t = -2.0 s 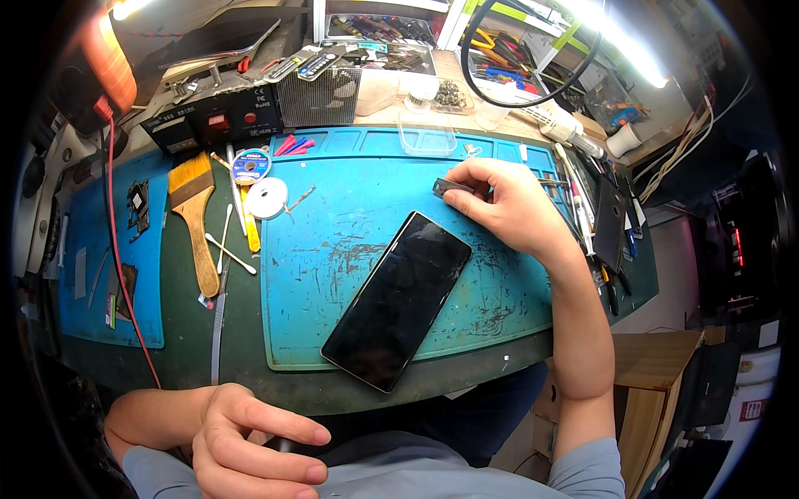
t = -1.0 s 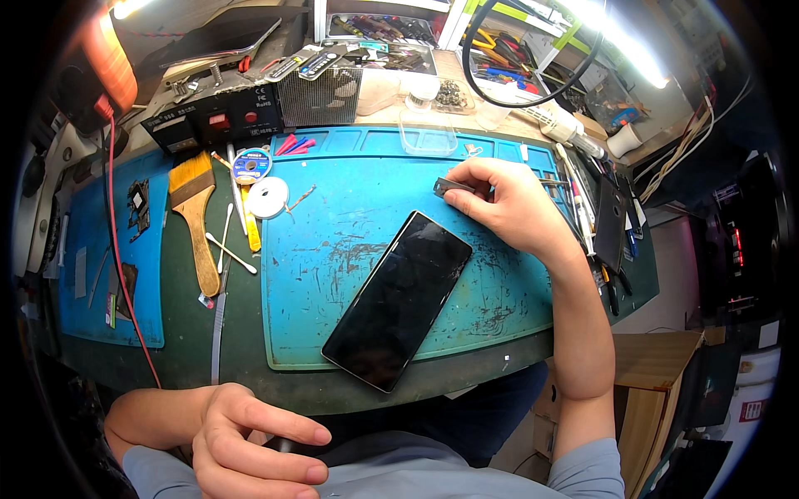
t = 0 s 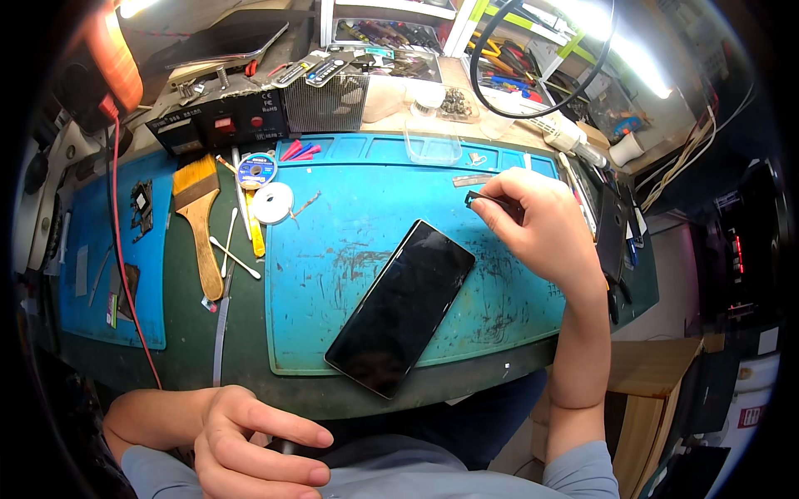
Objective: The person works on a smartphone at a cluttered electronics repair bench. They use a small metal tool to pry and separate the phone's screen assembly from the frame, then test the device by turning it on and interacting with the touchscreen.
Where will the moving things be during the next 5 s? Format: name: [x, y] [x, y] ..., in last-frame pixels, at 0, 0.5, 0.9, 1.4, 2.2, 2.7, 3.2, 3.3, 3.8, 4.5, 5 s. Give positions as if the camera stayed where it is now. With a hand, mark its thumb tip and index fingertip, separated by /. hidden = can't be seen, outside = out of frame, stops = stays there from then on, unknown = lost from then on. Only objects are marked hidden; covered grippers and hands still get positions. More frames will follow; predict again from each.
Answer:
small metal razor blade: [484, 202] [482, 235] [486, 243] [486, 246] [486, 248] [484, 247] [481, 233] [474, 228] [456, 228] stops
right hand: [482, 205]/[492, 201] [473, 240]/[485, 239] [479, 247]/[490, 247] [480, 249]/[490, 249] [480, 252]/[490, 252] [478, 250]/[489, 252] [475, 237]/[485, 237] [468, 233]/[476, 233] [450, 233]/[463, 233] [448, 233]/[462, 235] [443, 231]/[459, 234]

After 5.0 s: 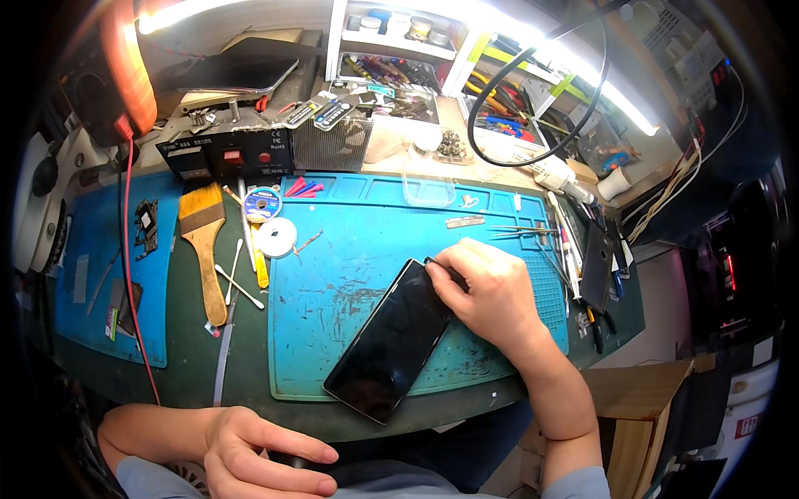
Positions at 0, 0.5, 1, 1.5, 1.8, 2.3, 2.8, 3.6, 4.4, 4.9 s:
small metal razor blade: [443, 268] [445, 265] [442, 266] [438, 265] [434, 265] [428, 255] stops

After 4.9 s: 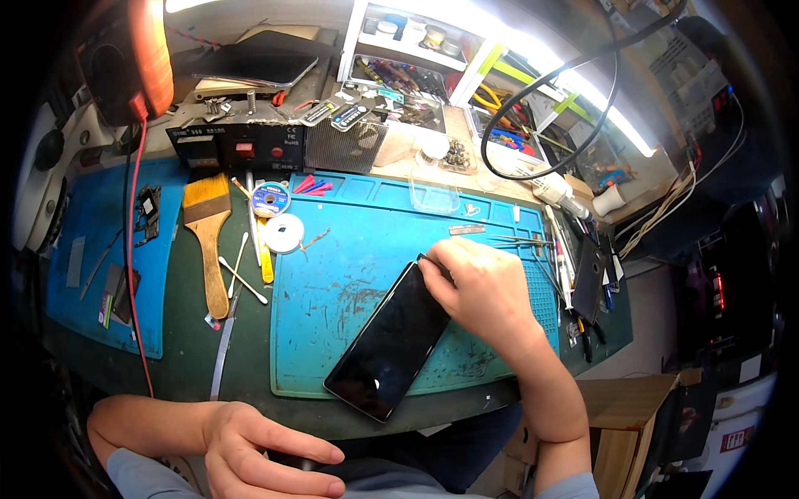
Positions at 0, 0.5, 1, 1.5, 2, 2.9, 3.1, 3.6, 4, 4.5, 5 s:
small metal razor blade: [432, 262] [425, 260] [427, 257] [425, 258] [429, 262] [423, 258] [427, 262] [426, 259] [427, 262] [422, 259] [463, 253]
right hand: [427, 265]/[445, 269] [424, 263]/[441, 270] [431, 267]/[442, 265] [430, 264]/[443, 270] [434, 268]/[449, 269] [429, 266]/[443, 269] [433, 269]/[448, 271] [429, 268]/[444, 269] [431, 268]/[448, 271] [423, 264]/[438, 266] [471, 239]/[477, 225]

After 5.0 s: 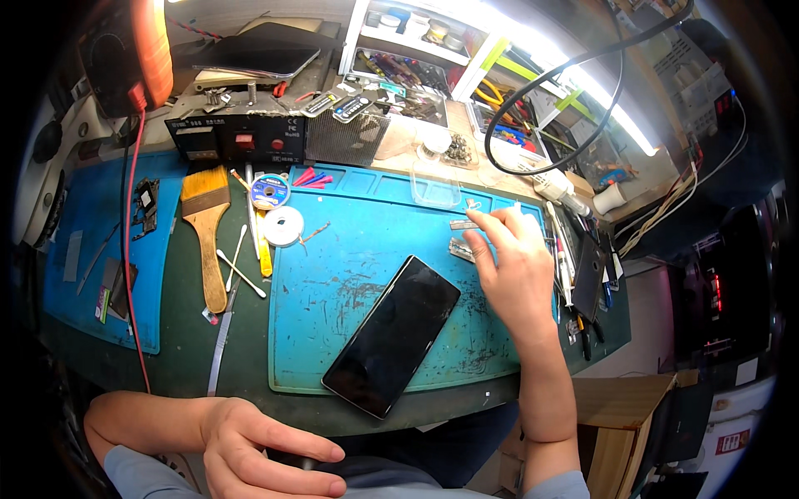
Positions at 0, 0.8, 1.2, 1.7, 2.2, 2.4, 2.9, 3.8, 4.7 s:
silver-blue smartphone with cracked screen: [391, 336] [391, 336] [391, 336] [391, 336] [391, 336] [391, 336] [391, 336] [391, 336] [347, 283]
small metal razor blade: [462, 249] [462, 249] [462, 249] [462, 249] [462, 249] [462, 249] [462, 249] [462, 249] [499, 204]
black smartphone with working display: [296, 460] outside [186, 361] [214, 397] [201, 410] [150, 416] [89, 438] [68, 261] [68, 261]
left hand: outside outside/[299, 492] [136, 446]/[321, 391] [168, 435]/[269, 411] [163, 446]/[255, 424] [137, 468]/[184, 399] [93, 457]/[83, 395] [47, 279]/[51, 277] [362, 276]/[356, 245]
right hand: [472, 234]/[478, 221] [472, 207]/[468, 190] [477, 224]/[468, 198] outside/[296, 486] outside/[331, 498] [354, 498]/[357, 461] [385, 450]/[402, 414] [495, 275]/[497, 267] [491, 210]/[490, 205]

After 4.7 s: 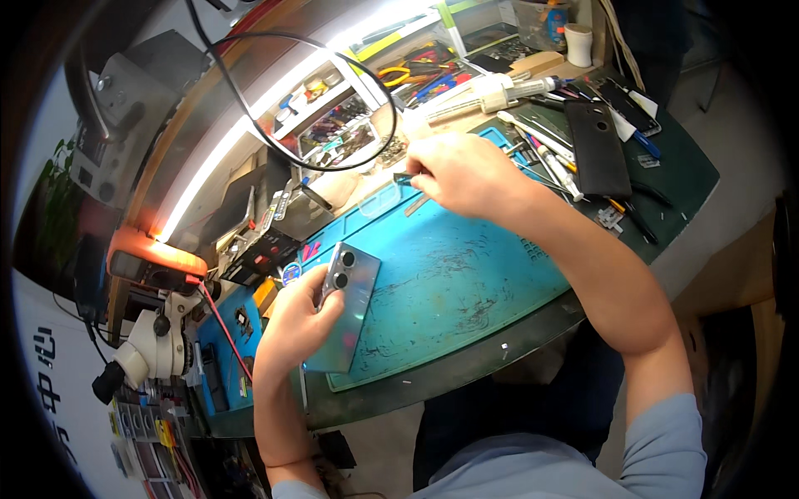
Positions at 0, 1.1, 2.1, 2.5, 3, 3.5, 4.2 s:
silver-blue smartphone with cracked screen: [342, 308] [324, 298] [339, 298] stops
small metal razor blade: [404, 178] [364, 226] [337, 260] [331, 270] [334, 268] [331, 268] [336, 255]
left hand: [346, 299]/[343, 279] [290, 301]/[288, 283] [335, 316]/[340, 287] [336, 323]/[339, 299] [343, 323]/[342, 299] [349, 326]/[353, 300] [322, 303]/[297, 261]
right hand: [418, 182]/[421, 176] [375, 237]/[385, 235] [355, 269]/[358, 262] [352, 280]/[359, 273] [350, 276]/[360, 273] [345, 276]/[356, 272] [353, 264]/[355, 258]

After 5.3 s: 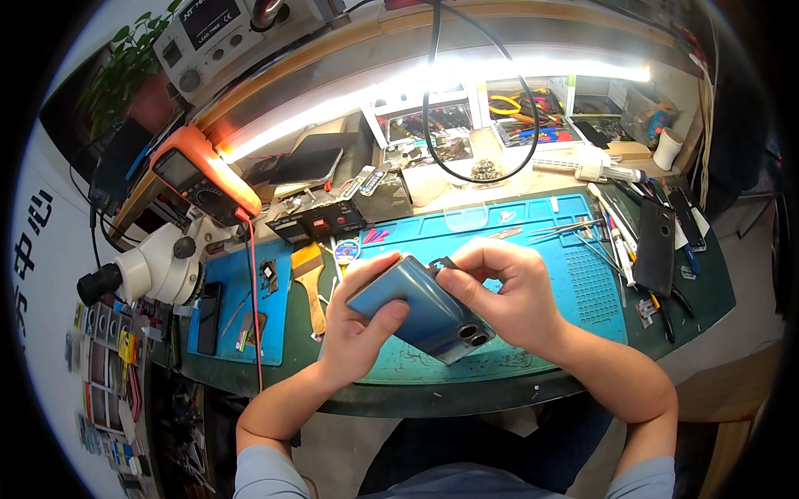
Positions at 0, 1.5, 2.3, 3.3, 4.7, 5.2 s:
silver-blue smartphone with cracked screen: [421, 308] [424, 315] [427, 309] [418, 341] stops
small metal razor blade: [442, 266] [442, 266] [434, 254] [427, 285] stops
small clear plastic squeeze bottle: hidden hidden hidden [500, 247] [544, 162] hidden
left hand: [402, 311]/[389, 256] [411, 323]/[398, 264] [403, 302]/[387, 250] [401, 286]/[422, 287] stops
right hand: [443, 277]/[447, 277] [439, 280]/[442, 275] [434, 270]/[432, 265] [500, 262]/[497, 231] [528, 165]/[542, 150] [517, 172]/[536, 154]

